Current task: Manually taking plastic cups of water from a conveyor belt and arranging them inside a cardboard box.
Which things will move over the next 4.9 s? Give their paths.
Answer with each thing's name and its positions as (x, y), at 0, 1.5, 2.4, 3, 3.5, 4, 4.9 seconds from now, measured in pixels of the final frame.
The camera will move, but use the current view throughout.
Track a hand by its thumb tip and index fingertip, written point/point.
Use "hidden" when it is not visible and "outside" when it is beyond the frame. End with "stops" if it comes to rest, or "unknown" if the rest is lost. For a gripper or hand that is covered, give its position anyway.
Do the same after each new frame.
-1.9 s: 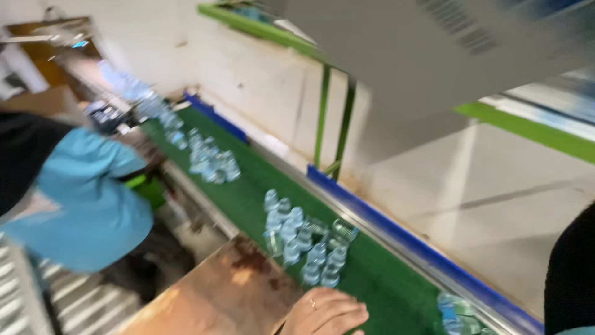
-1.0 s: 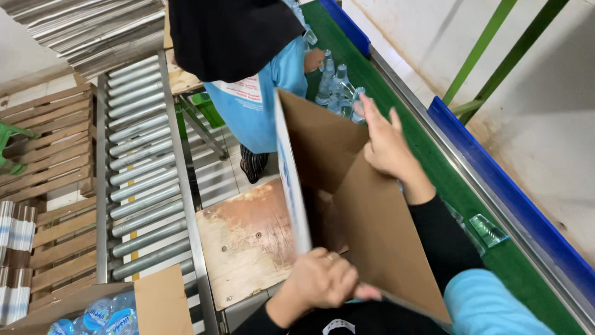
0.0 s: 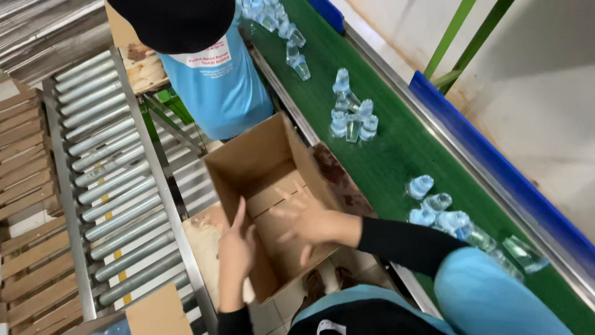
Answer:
cardboard box: (274, 205) (270, 193) stops
bunch of water cups: hidden (477, 260) (256, 187) (251, 177) stops
bunch of water cups: hidden (482, 271) (283, 197) (291, 189) stops
bunch of water cups: hidden hidden hidden (444, 229) (392, 236) (248, 196) (260, 202)
bunch of water cups: hidden hidden hidden (478, 223) (450, 204) (278, 205) (302, 218)
bunch of water cups: hidden hidden hidden hidden hidden (385, 186) (415, 201)
bunch of water cups: hidden hidden hidden hidden hidden (457, 234) (497, 308)
left hand: (251, 233)/(242, 202) (480, 289)/(479, 271) (281, 197)/(263, 184) (424, 261)/(462, 229) (399, 266)/(396, 240) (272, 212)/(255, 191) (425, 226)/(425, 205)
right hand: (304, 278)/(270, 248) (479, 281)/(481, 264) (292, 227)/(275, 193) (468, 237)/(479, 217) (454, 208)/(469, 190) (297, 241)/(272, 210) (500, 301)/(512, 307)

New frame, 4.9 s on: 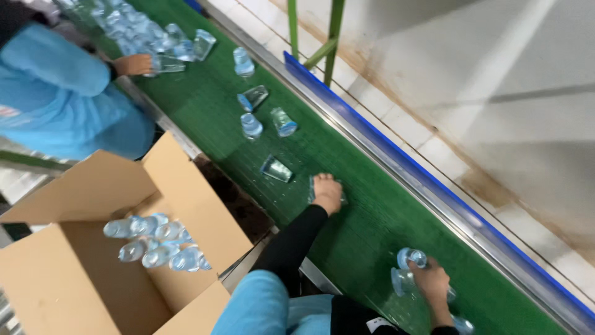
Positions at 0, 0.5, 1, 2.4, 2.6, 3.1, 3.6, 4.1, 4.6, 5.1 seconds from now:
bunch of water cups: (325, 191) (175, 273) (189, 272) hidden hidden hidden hidden hidden hidden hidden
bunch of water cups: (411, 270) (194, 199) (135, 202) hidden hidden hidden hidden hidden hidden hidden
bunch of water cups: hidden hidden hidden (115, 225) (144, 214) (143, 214) (131, 218) hidden hidden hidden
bunch of water cups: hidden hidden hidden (305, 191) (197, 193) (157, 211) (157, 211) hidden hidden hidden
bunch of water cups: hidden hidden hidden hidden hidden (269, 177) (289, 193) (318, 221) (143, 238) (129, 241)
bunch of water cups: hidden hidden hidden (258, 194) (258, 194) (258, 194) (394, 208) (330, 184) outside outside
left hand: (337, 214)/(335, 192) (192, 289)/(172, 276) (207, 289)/(198, 285) (164, 222)/(96, 229) (169, 227)/(146, 218) (179, 220)/(151, 212) (297, 188)/(271, 192) (336, 262)/(328, 223) (175, 253)/(164, 250) (164, 254)/(171, 241)
right hand: (411, 265)/(422, 265) (216, 199)/(208, 162) (152, 204)/(145, 201) (312, 225)/(314, 196) (222, 255)/(189, 199) (274, 161)/(277, 156) (385, 227)/(402, 223) (335, 189)/(339, 188) (149, 273)/(151, 243) (180, 250)/(152, 243)

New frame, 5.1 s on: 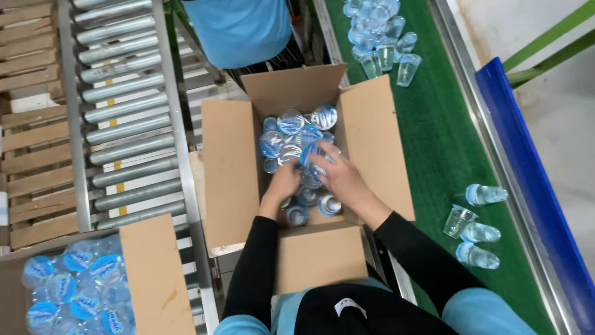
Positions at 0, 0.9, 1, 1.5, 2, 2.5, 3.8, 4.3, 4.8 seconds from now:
bunch of water cups: hidden (507, 246) (524, 249) (279, 192) (269, 212) (301, 196) hidden hidden hidden
bunch of water cups: hidden outside outside (367, 178) (326, 212) (336, 204) hidden hidden hidden
bunch of water cups: hidden hidden hidden hidden hidden hidden (365, 203) (299, 157) (299, 157)
bunch of water cups: hidden hidden hidden hidden hidden hidden (411, 167) (342, 152) (342, 152)
bunch of water cups: hidden hidden hidden hidden hidden hidden hidden (460, 195) (435, 218)
left hand: (301, 176)/(308, 168) (514, 234)/(508, 246) (547, 243)/(525, 249) (295, 257)/(254, 193) (305, 235)/(288, 210) (321, 231)/(318, 214) (362, 229)/(348, 213) (343, 194)/(333, 175) (439, 249)/(435, 235)
right hand: (322, 181)/(309, 162) outside/(538, 329) outside/(514, 317) (365, 232)/(363, 182) (324, 258)/(313, 214) (328, 259)/(346, 239) (407, 171)/(427, 141) (386, 188)/(390, 171) (482, 245)/(491, 232)

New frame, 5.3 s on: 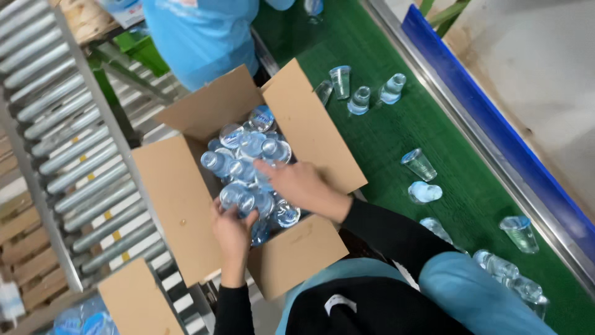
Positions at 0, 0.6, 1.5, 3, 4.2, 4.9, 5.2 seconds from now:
bunch of water cups: (242, 200) (246, 201) (256, 202) hidden hidden hidden hidden
bunch of water cups: (267, 177) (275, 179) (288, 181) hidden hidden hidden hidden
bunch of water cups: (419, 165) (447, 190) (380, 183) hidden hidden hidden hidden
bunch of water cups: (425, 193) (498, 245) (419, 147) hidden hidden hidden hidden
bunch of water cups: hidden hidden hidden (437, 230) (207, 143) (202, 139) (202, 139)
bunch of water cups: hidden hidden hidden (481, 268) (309, 61) (242, 120) (242, 120)
bunch of water cups: hidden hidden hidden hidden hidden (347, 100) (354, 123)
bunch of water cups: hidden hidden hidden hidden hidden (399, 107) (428, 154)
left hand: (259, 213)/(243, 208) (458, 223)/(470, 206) (380, 205)/(378, 173) (433, 256)/(432, 253) (240, 162)/(215, 150) (344, 130)/(340, 111) (369, 129)/(341, 122)
right hand: (275, 187)/(256, 167) (511, 252)/(513, 245) (422, 157)/(431, 128) (454, 281)/(488, 268) (320, 126)/(312, 94) (381, 119)/(413, 92) (415, 165)/(429, 159)

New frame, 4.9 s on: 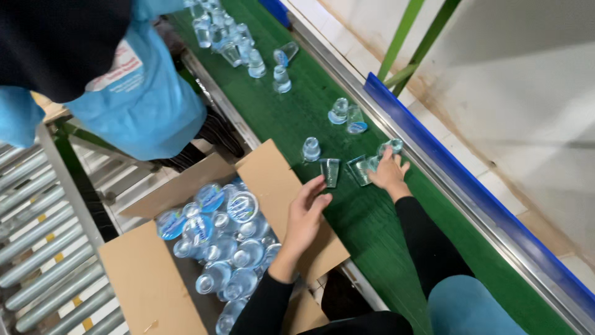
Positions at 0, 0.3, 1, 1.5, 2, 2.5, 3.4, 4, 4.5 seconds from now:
cardboard box: (218, 251) (218, 251) (218, 251) (218, 251) (218, 251) (218, 251) (218, 251) (244, 269) (251, 264)
bunch of water cups: (329, 172) (336, 179) (218, 247) (214, 269) hidden hidden hidden hidden hidden
bunch of water cups: (377, 163) (411, 201) (358, 195) (254, 243) hidden hidden hidden hidden hidden
bunch of water cups: hidden hidden hidden (404, 186) (404, 186) (354, 190) (243, 331) stops
bunch of water cups: hidden hidden (440, 235) (440, 235) (497, 259) (499, 245) (284, 298) (298, 272) (298, 272)
left hand: (330, 202)/(323, 182) (351, 184)/(323, 179) (276, 250)/(261, 225) (252, 296)/(217, 280) (417, 201)/(399, 195) (377, 196)/(369, 188) outside/(192, 334) outside outside
right hand: (362, 175)/(388, 148) (401, 214)/(412, 206) (357, 220)/(363, 202) (287, 274)/(252, 244) (466, 268)/(502, 252) (474, 263)/(481, 240) (330, 321)/(293, 291) (305, 256)/(310, 230) (309, 218)/(311, 191)

